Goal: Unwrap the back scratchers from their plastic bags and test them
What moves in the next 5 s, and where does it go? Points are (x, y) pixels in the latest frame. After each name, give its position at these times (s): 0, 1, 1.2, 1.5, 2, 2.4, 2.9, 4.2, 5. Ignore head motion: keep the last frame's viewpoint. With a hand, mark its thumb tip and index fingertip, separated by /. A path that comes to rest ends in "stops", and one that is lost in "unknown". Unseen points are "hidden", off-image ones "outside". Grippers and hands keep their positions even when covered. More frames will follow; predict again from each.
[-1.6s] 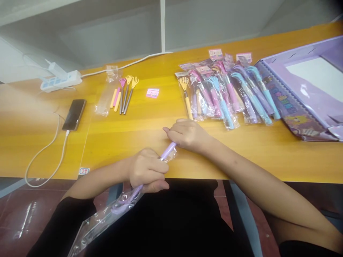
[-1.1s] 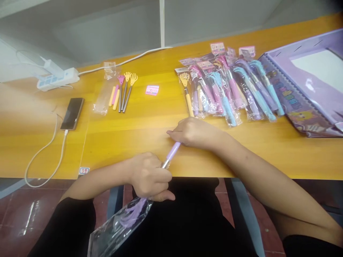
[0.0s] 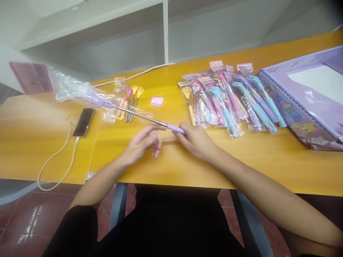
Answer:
purple telescopic back scratcher: (135, 114) (114, 127) (111, 133) (94, 141) (70, 141) (70, 140) (67, 147) (37, 135) (85, 117)
purple handle grip: (176, 129) (164, 143) (163, 143) (156, 152) (162, 153) (166, 152) (162, 158) (150, 115) (121, 105)
clear plastic bag with pink label: (75, 91) (39, 100) (33, 115) (33, 126) (14, 129) outside (4, 144) outside (21, 59)
left hand: (156, 137)/(166, 132) (136, 128)/(139, 145) (138, 133)/(132, 148) (141, 137)/(122, 150) (71, 120)/(68, 144) (86, 136)/(91, 151) (148, 146)/(134, 163) (79, 131)/(69, 150) (116, 133)/(106, 140)
right hand: (175, 132)/(183, 137) (164, 146)/(170, 151) (163, 147)/(170, 151) (158, 157)/(167, 160) (165, 157)/(177, 162) (168, 155)/(179, 162) (166, 158)/(166, 164) (147, 116)/(155, 127) (124, 103)/(126, 109)

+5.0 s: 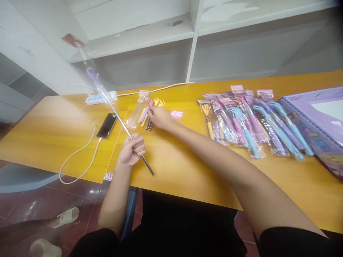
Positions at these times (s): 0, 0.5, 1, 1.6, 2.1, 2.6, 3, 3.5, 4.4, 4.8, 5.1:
purple telescopic back scratcher: (120, 120) (185, 138) (223, 126) (216, 122) (220, 113) (232, 142) (252, 148) (295, 217) (245, 122) (188, 138) (146, 104)
clear plastic bag with pink label: (90, 71) (217, 95) (289, 99) (297, 99) outside (280, 113) (271, 115) (177, 105) (174, 131) stops
left hand: (143, 138)/(132, 143) (180, 152)/(178, 153) (174, 150)/(172, 153) (163, 138)/(156, 142) (157, 131)/(145, 136) (167, 141)/(153, 142) (172, 145)/(156, 145) (183, 169)/(165, 165) (174, 139)/(164, 147) (176, 142)/(166, 152) (142, 117)/(144, 119)
right hand: (149, 111)/(148, 116) (208, 121)/(200, 126) (257, 101)/(257, 122) (296, 95)/(284, 111) outside (278, 91)/(280, 100) (276, 95)/(282, 109) (179, 104)/(179, 98) outside (215, 112)/(197, 126) (206, 116)/(194, 122)

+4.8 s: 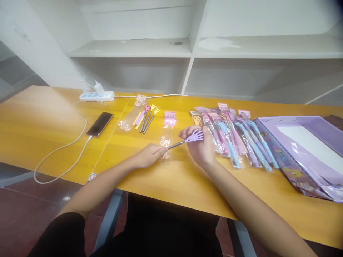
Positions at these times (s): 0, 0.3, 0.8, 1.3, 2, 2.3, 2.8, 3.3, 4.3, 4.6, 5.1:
purple telescopic back scratcher: (181, 143) (144, 107) (144, 114) (145, 117) stops
clear plastic bag with pink label: (167, 133) (167, 133) (167, 133) (162, 157) (173, 185) (171, 186) (170, 183) (169, 181) (185, 184) (185, 182) (186, 176)
left hand: (169, 147)/(158, 156) (138, 119)/(140, 121) (147, 127)/(149, 123) (162, 141)/(162, 133) (169, 151)/(171, 142) (171, 148)/(172, 141) (168, 147)/(172, 139) (168, 144)/(171, 139) (159, 138)/(158, 139) (156, 135)/(158, 136) (162, 139)/(164, 141)
right hand: (207, 122)/(190, 133) (198, 126)/(186, 130) (173, 143)/(170, 137) (163, 168)/(164, 170) (176, 145)/(176, 130) (173, 146)/(172, 140) (174, 145)/(173, 138) (174, 144)/(172, 137) (164, 161)/(162, 145) (165, 158)/(164, 148) (169, 149)/(163, 148)

